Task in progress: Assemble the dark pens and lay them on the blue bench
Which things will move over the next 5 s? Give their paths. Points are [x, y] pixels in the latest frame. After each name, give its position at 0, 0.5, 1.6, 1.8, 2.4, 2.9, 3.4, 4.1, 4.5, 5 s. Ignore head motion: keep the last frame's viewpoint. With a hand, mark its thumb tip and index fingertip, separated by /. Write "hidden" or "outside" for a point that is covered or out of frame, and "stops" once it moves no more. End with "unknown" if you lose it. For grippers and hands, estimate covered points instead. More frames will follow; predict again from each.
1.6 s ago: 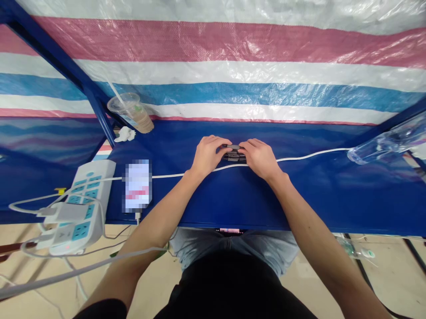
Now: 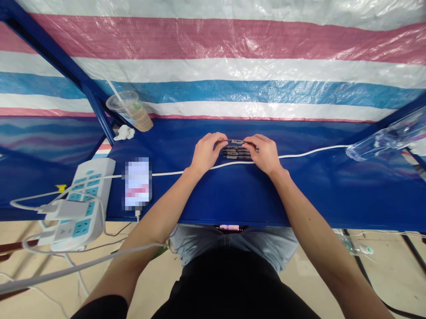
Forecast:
left hand: [226, 142]/[227, 142] [224, 141]/[226, 145] [227, 141]/[227, 146] [228, 141]/[227, 145] [228, 142]/[226, 148] [232, 147]/[232, 143] [232, 148]/[233, 148] [227, 143]/[228, 143] [233, 147]/[233, 148] [231, 143]/[231, 139]

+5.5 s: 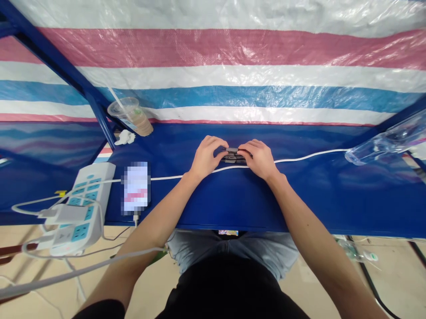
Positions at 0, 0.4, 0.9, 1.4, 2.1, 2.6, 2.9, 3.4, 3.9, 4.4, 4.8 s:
dark pen: [237, 150] [237, 149] [236, 150] [235, 151] [235, 151] [235, 144] [237, 141] [242, 143] [244, 148] [244, 176] [241, 172]
left hand: [228, 150]/[228, 148] [226, 146]/[224, 153] [228, 149]/[227, 149] [227, 149]/[227, 154] [226, 150]/[227, 154] [224, 143]/[224, 148] [220, 140]/[221, 146] [225, 145]/[226, 149] [232, 154]/[232, 153] [241, 180]/[236, 179] [236, 178]/[231, 175]
right hand: [239, 150]/[237, 153] [241, 150]/[240, 152] [240, 150]/[238, 152] [238, 151]/[238, 153] [238, 151]/[236, 153] [240, 146]/[241, 145] [263, 129]/[250, 134] [272, 124]/[255, 143] [267, 124]/[249, 146] [294, 119]/[274, 132] [264, 130]/[258, 141]

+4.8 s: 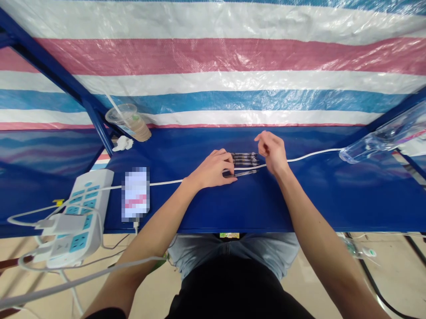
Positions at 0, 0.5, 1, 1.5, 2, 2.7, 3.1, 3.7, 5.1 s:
dark pen: [243, 154] [243, 154] [243, 154] [234, 155] [234, 155] [238, 152] [237, 153] [234, 155] [232, 153]
left hand: [236, 180]/[231, 178] [236, 179]/[233, 176] [238, 177]/[235, 173] [226, 159]/[226, 159] [228, 161]/[226, 161] [230, 156]/[228, 153] [227, 153]/[225, 152] [227, 151]/[224, 156] [229, 151]/[225, 150]
right hand: [262, 132]/[256, 143] [238, 163]/[237, 154] [238, 162]/[236, 155] [237, 164]/[238, 163] [236, 162]/[237, 164] [240, 153]/[238, 157] [240, 152]/[236, 153] [236, 153]/[234, 156] [239, 151]/[236, 152]

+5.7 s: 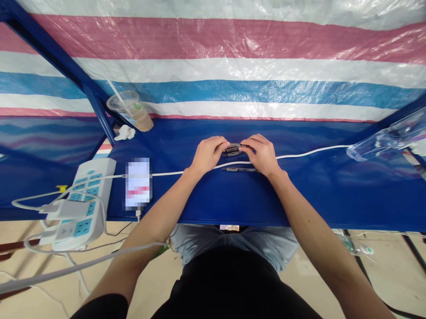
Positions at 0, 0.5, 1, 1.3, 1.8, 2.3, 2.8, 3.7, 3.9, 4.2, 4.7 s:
left hand: [229, 142]/[226, 151] [230, 143]/[226, 148] [230, 142]/[227, 148] [232, 145]/[228, 146] [232, 145]/[229, 146] [231, 144]/[228, 149] [231, 143]/[227, 151] [236, 149]/[234, 147] stops

